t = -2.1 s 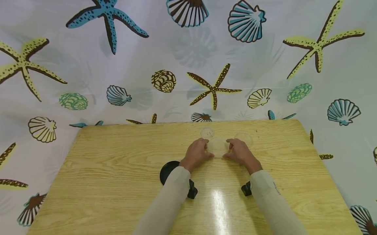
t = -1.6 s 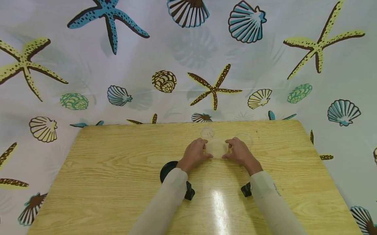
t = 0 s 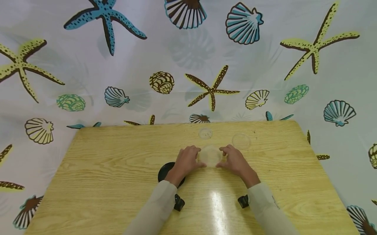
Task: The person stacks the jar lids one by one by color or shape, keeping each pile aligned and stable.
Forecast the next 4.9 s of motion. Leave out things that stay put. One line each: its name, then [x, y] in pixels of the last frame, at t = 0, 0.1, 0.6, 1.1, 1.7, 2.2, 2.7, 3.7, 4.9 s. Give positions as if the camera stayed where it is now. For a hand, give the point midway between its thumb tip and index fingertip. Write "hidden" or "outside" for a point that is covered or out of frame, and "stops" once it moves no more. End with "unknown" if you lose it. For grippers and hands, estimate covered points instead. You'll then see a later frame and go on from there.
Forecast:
large clear round lid: [210, 156] [210, 157] [209, 162] [208, 165] [205, 168] [205, 170] [204, 172] stops
left hand: [192, 154] [192, 155] [191, 159] [190, 162] [188, 166] [187, 167] [187, 170] [187, 171] [187, 167]
right hand: [204, 153] [205, 154] [203, 158] [202, 160] [201, 163] [200, 165] stops

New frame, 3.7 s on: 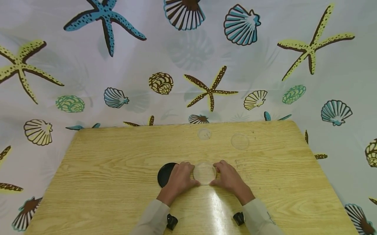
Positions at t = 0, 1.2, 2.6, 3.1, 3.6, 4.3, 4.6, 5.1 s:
left hand: [187, 172] [187, 167] [196, 151] [202, 147] [206, 143] [214, 144] stops
right hand: [199, 168] [202, 167] [213, 152] [221, 146] [228, 142] [232, 141] stops

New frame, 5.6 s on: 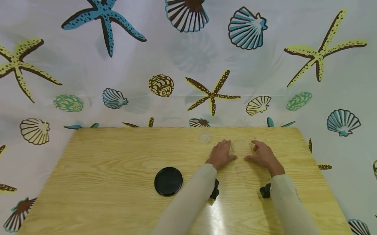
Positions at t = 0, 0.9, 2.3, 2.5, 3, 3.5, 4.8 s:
medium clear round lid: [241, 148] [241, 148] [240, 148] [239, 147] [238, 147] [236, 147] [228, 150]
left hand: [220, 146] [221, 147] [220, 146] [220, 146] [219, 144] [216, 144] [208, 149]
right hand: [233, 146] [232, 146] [231, 145] [230, 145] [230, 144] [227, 144] [220, 148]

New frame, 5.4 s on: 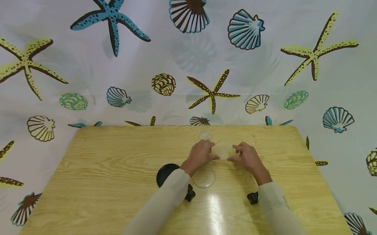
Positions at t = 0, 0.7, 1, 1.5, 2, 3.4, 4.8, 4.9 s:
medium clear round lid: [223, 151] [218, 156] [214, 158] [210, 162] [208, 166] [205, 173] stops
left hand: [204, 152] [198, 156] [196, 156] [192, 161] [189, 166] [184, 172] stops
right hand: [216, 149] [211, 154] [208, 155] [205, 159] [203, 162] [201, 169] stops

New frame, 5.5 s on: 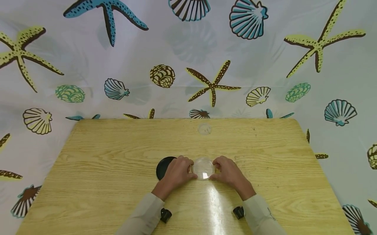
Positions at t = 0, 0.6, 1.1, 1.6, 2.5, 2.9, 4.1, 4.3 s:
left hand: [184, 167] [184, 166] [185, 166] [185, 165] [183, 158] [182, 154] [182, 140] [183, 138]
right hand: [199, 165] [199, 166] [199, 166] [200, 166] [204, 159] [205, 155] [206, 141] [206, 139]

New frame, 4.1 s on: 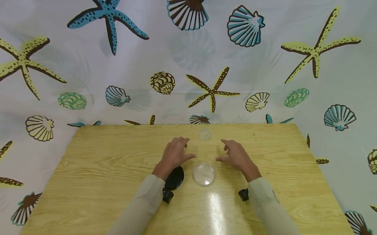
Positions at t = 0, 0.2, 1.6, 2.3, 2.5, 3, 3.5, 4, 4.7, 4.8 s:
left hand: [182, 145] [183, 143] [188, 133] [189, 134] [189, 134] [190, 136] stops
right hand: [206, 146] [206, 144] [204, 133] [202, 132] [201, 133] [200, 133] stops

